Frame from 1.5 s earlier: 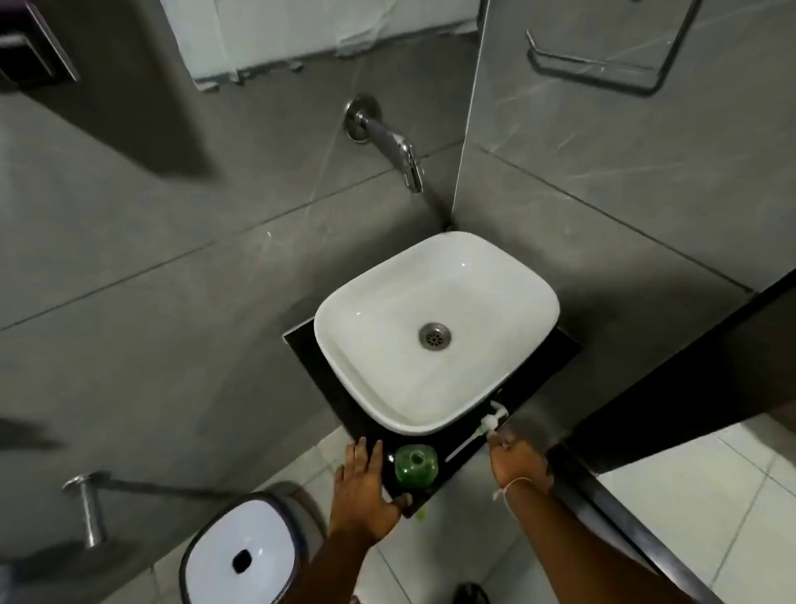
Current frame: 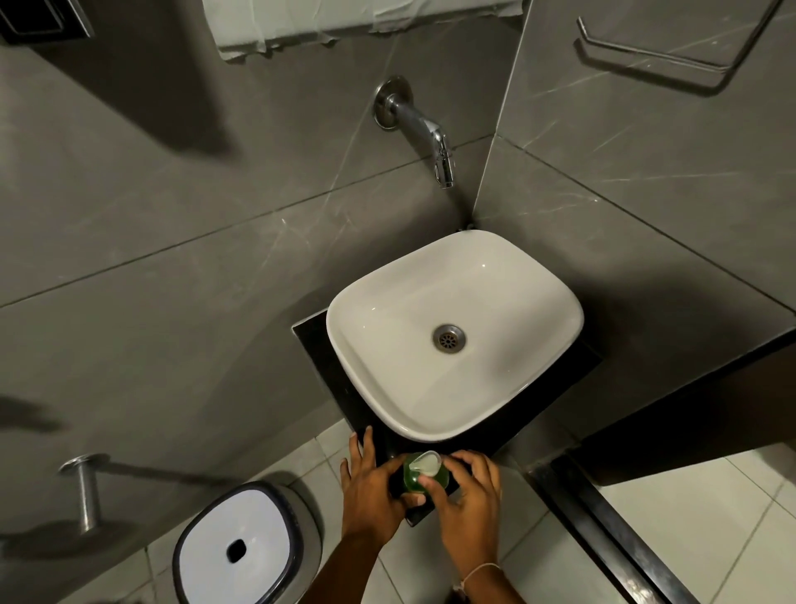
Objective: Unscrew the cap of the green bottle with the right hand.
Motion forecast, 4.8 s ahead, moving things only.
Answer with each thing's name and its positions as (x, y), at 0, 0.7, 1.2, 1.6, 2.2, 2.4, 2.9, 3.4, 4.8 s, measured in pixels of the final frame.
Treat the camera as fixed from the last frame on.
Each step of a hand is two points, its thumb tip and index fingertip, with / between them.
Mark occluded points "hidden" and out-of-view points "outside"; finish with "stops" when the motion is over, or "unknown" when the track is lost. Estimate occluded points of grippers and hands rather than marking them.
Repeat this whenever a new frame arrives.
right hand: (421, 479)/(434, 460) (402, 475)/(439, 474) (401, 474)/(436, 473) (419, 478)/(428, 463) (406, 477)/(436, 471) (408, 479)/(428, 454) (410, 475)/(426, 461) (404, 476)/(434, 464) (436, 468)/(433, 452)

